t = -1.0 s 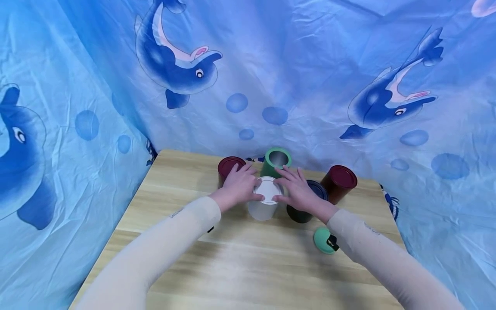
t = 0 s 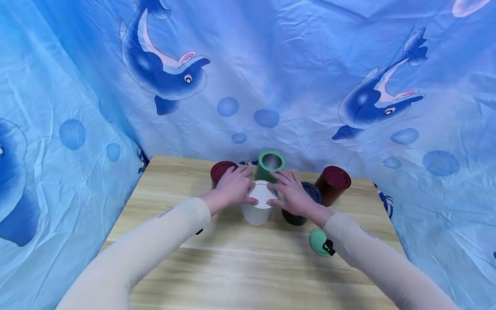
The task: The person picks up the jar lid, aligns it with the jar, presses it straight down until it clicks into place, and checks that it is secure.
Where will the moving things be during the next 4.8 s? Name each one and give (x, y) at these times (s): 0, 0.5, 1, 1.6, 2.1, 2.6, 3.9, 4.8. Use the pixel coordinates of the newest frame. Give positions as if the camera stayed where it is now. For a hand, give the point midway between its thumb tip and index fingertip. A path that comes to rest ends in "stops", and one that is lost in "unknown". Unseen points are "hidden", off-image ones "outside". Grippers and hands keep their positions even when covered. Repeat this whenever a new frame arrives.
green round jar lid: (322, 242) (322, 242) (322, 242) (322, 242) (322, 242) (323, 242) (309, 254) (296, 262)
left hand: (251, 197) (258, 193) (273, 206) (292, 237) (289, 247) (287, 251) (282, 255) (282, 262)
right hand: (264, 195) (276, 195) (291, 202) (312, 218) (319, 235) (321, 242) (304, 255) (291, 263)

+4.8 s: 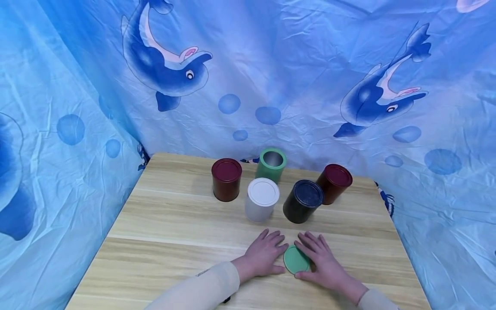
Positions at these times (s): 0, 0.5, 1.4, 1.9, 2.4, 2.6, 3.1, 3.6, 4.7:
green round jar lid: (297, 260) (296, 261) (295, 262) (294, 261) (294, 260) (294, 260) (293, 261) (292, 252) (280, 189)
left hand: (283, 260) (287, 261) (286, 262) (285, 262) (285, 262) (285, 263) (284, 262) (282, 254) (268, 189)
right hand: (292, 261) (297, 263) (297, 265) (296, 265) (296, 265) (295, 265) (295, 266) (296, 255) (282, 192)

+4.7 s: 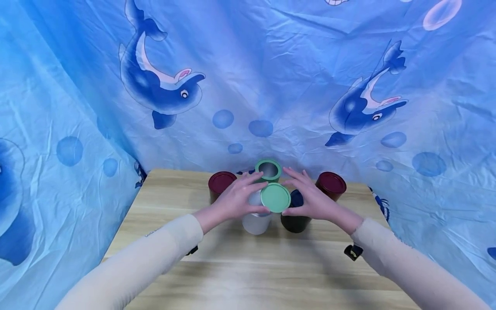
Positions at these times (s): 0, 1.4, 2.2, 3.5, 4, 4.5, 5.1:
green round jar lid: (275, 198) (267, 172) stops
left hand: (264, 199) (257, 171) stops
right hand: (278, 200) (268, 174) stops

